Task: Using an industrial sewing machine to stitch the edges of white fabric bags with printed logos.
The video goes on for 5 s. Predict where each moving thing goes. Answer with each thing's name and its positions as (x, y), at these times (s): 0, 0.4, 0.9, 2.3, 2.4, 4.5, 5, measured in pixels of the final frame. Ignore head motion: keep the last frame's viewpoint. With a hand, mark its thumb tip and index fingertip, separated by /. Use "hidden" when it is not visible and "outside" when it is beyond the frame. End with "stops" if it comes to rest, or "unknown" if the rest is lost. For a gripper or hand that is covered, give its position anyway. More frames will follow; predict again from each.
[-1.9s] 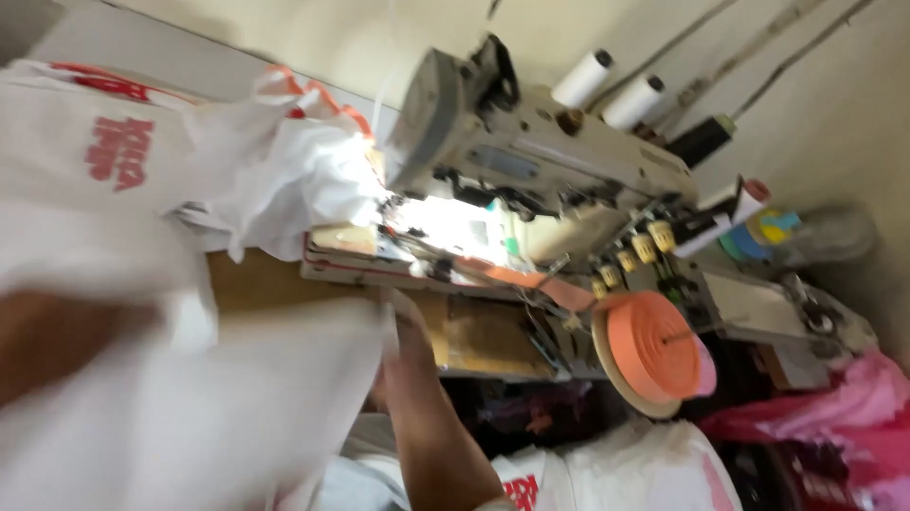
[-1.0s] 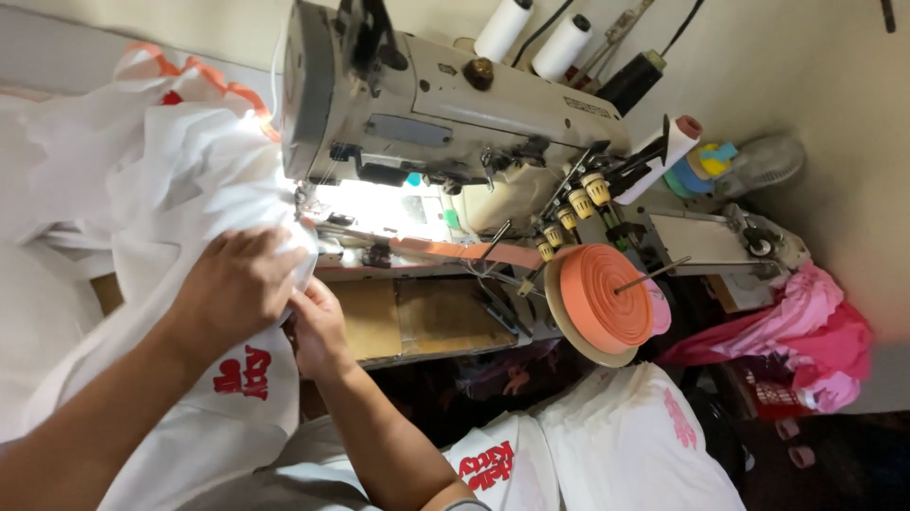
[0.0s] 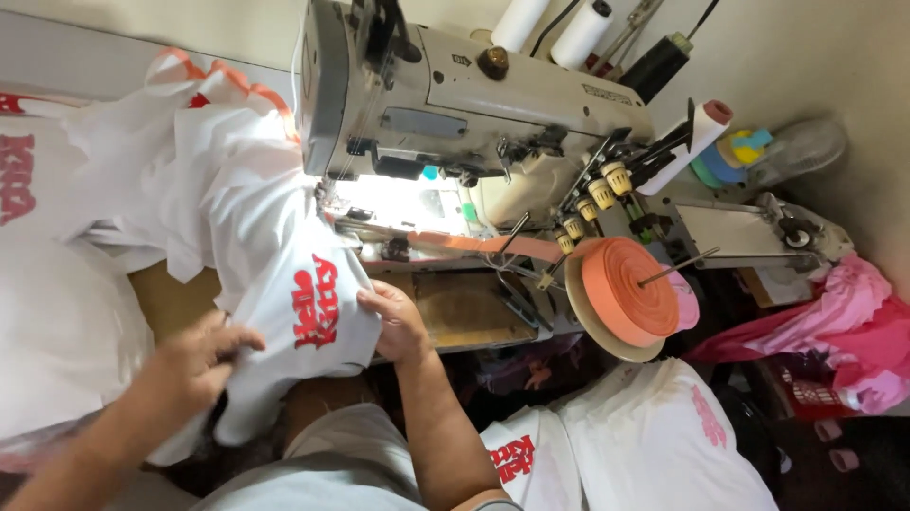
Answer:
white fabric piece with red logo: (270, 291) (193, 275) (174, 269) (237, 214) (246, 217) (156, 144) (156, 144)
white fabric piece with red logo: (50, 291) (50, 291) hidden hidden hidden outside (126, 328)
left hand: (233, 362)/(260, 349) (282, 279)/(298, 247) (292, 220)/(279, 187) (155, 195)/(160, 196) (186, 151)/(148, 124) (37, 418)/(43, 419) (289, 268)/(300, 231)
right hand: (357, 294)/(342, 287) (288, 284)/(286, 266) (311, 270)/(302, 284) (320, 262)/(313, 266) (303, 269)/(301, 266) (278, 412)/(274, 408) (298, 285)/(293, 288)

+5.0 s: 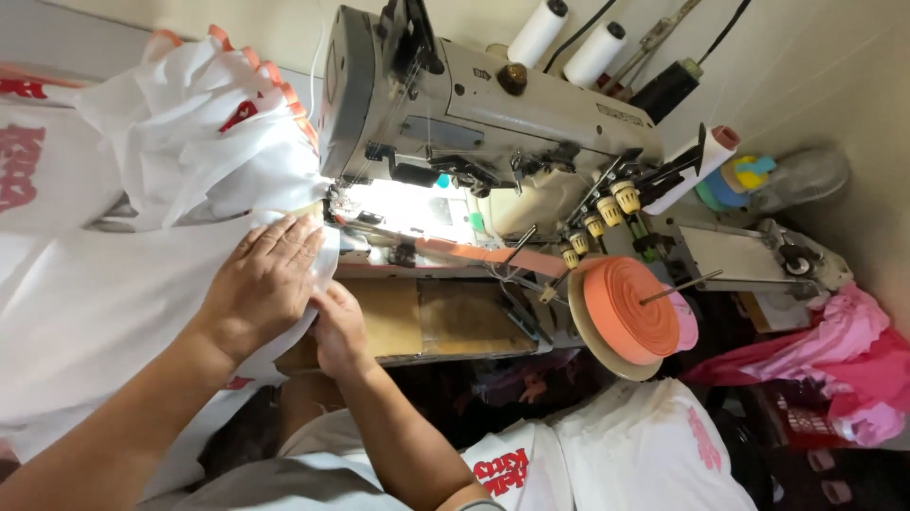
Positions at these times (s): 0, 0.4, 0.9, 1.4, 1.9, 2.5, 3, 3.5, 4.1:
white fabric piece with red logo: (156, 319) (190, 338) (253, 308) (222, 269) (206, 271) (218, 265) (266, 278) (272, 247) (238, 193)
left hand: (309, 269)/(321, 234) (317, 251)/(318, 227) (271, 335)/(286, 314) (301, 283)/(319, 249) (312, 229)/(304, 191) (316, 266)/(324, 240) (294, 228)/(279, 196) (227, 265)/(235, 262) (310, 245)/(307, 205)
right hand: (312, 286)/(308, 289) (319, 269)/(315, 273) (341, 282)/(342, 293) (304, 284)/(302, 274) (322, 281)/(326, 303) (306, 287)/(306, 294) (315, 280)/(334, 306) (336, 267)/(330, 266) (322, 270)/(322, 281)

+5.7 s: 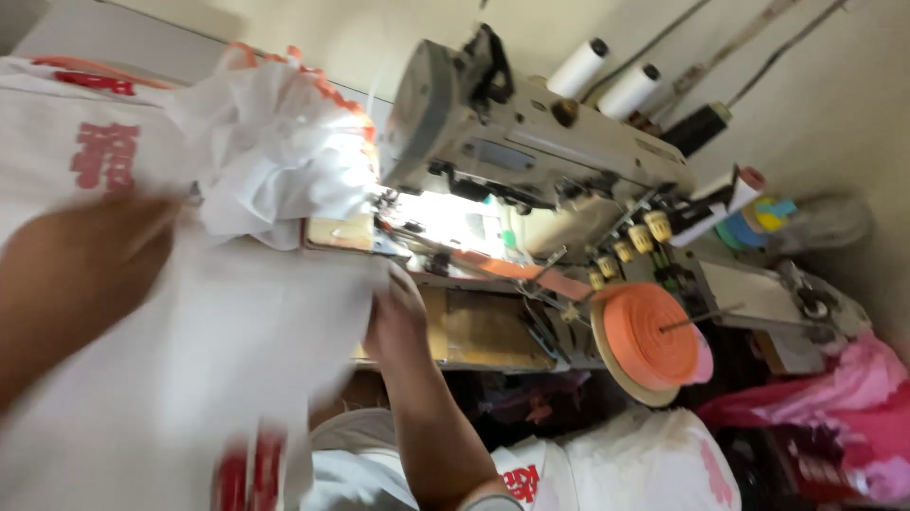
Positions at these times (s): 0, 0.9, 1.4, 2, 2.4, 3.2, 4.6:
white fabric piece with red logo: (192, 362) (271, 291) (335, 286) (308, 288) (279, 275) (289, 271) (319, 291)
left hand: (145, 267)/(176, 232) (371, 270)/(379, 248) (334, 308)/(353, 289) (312, 227)/(317, 208) (357, 264)/(369, 234) (365, 263)/(385, 239) (277, 364)/(300, 342)
right hand: (359, 293)/(370, 288) (360, 280)/(359, 285) (372, 289)/(377, 295) (373, 292)/(372, 282) (362, 277)/(357, 275) (349, 287)/(349, 292) (380, 294)/(369, 285)

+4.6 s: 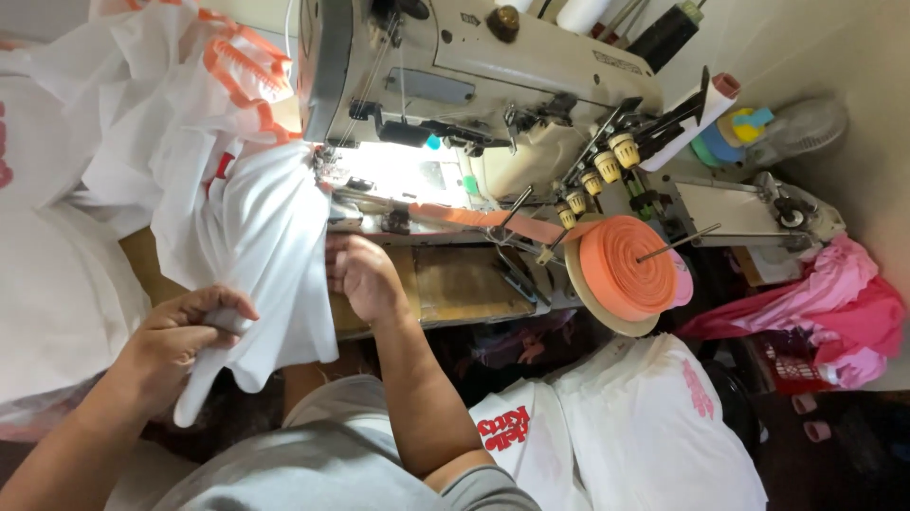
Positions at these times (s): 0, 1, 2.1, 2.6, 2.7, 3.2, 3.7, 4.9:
white fabric piece with red logo: (263, 263) (255, 195) (225, 140) (197, 132) (197, 132) (197, 132) (197, 132) hidden
white fabric piece with red logo: (50, 284) (50, 284) (50, 284) outside outside outside (160, 297) (290, 278)
left hand: (228, 346)/(249, 320) (209, 159)/(220, 134) (214, 131)/(228, 104) (4, 347)/(19, 322) outside (63, 209)/(87, 171) (317, 242)/(322, 204) (219, 354)/(229, 340)
right hand: (333, 258)/(321, 249) (313, 243)/(310, 239) (323, 264)/(321, 271) (70, 311)/(17, 279) (23, 314)/outside (316, 258)/(319, 260) (303, 266)/(298, 260) (332, 242)/(321, 244)

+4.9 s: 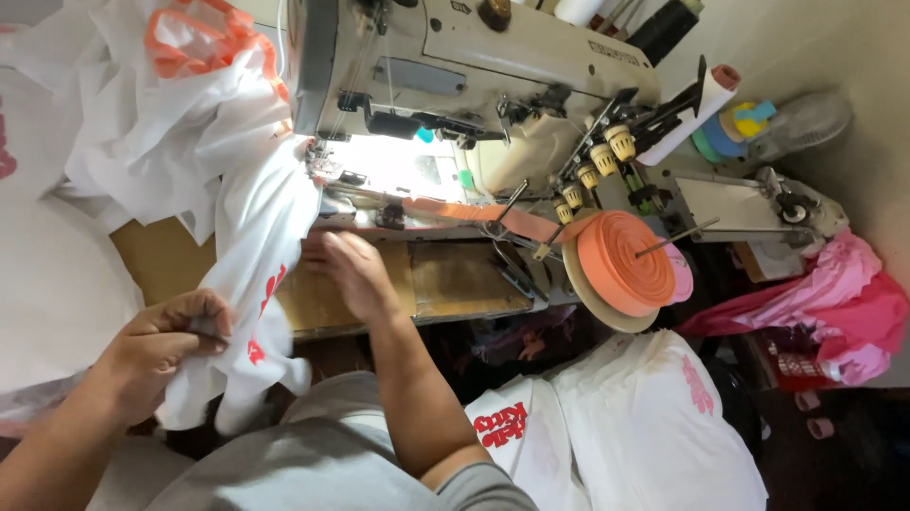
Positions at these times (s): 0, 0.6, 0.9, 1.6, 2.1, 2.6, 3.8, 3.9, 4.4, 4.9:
white fabric piece with red logo: (256, 277) (261, 275) (233, 258) (230, 251) (217, 225) (252, 232) (249, 197) (244, 188) (212, 143) (218, 149)
left hand: (209, 354)/(218, 340) (216, 296)/(248, 284) (250, 175)/(238, 141) (286, 163)/(265, 126) (301, 217)/(301, 185) (269, 152)/(256, 116) (184, 138)/(205, 114) (218, 153)/(226, 122) (294, 195)/(281, 155) (185, 140)/(143, 96)
right hand: (324, 241)/(313, 243) (350, 258)/(340, 257) (291, 244)/(300, 239) (298, 243)/(293, 249) (291, 251)/(289, 252) (299, 241)/(306, 252) (302, 240)/(296, 234) (297, 240)/(292, 235) (311, 239)/(307, 249) (289, 278)/(289, 286)

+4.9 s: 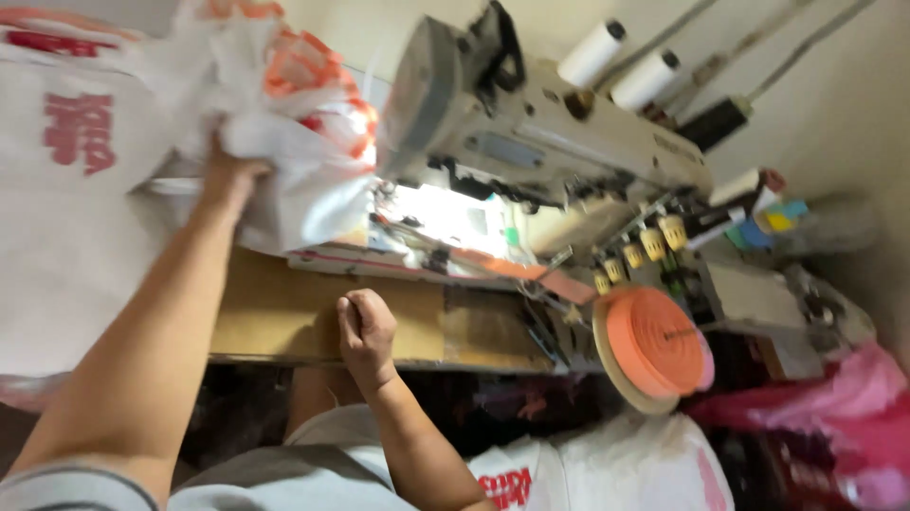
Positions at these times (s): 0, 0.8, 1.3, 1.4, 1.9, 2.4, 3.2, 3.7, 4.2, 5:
white fabric piece with red logo: (299, 170) (286, 112) (286, 112) (286, 112) (286, 112) (286, 112) hidden hidden hidden hidden
white fabric piece with red logo: (71, 227) outside outside (9, 238) (178, 308) (226, 286) (316, 288) (266, 257) (272, 251) (273, 238)
left hand: (273, 159)/(248, 116) (151, 318)/(151, 308) (20, 297)/(16, 263) outside (326, 267)/(345, 240) (373, 252)/(381, 218) (293, 340)/(308, 323) (350, 276)/(370, 246) (363, 228)/(364, 191) (368, 224)/(361, 194)
right hand: (347, 301)/(344, 309) (320, 293)/(321, 299) (156, 274)/(120, 247) (193, 300)/(162, 279) (376, 242)/(358, 251) (362, 266)/(357, 265) (392, 269)/(379, 267) (346, 270)/(340, 261) (379, 266)/(358, 268) (344, 275)/(342, 276)

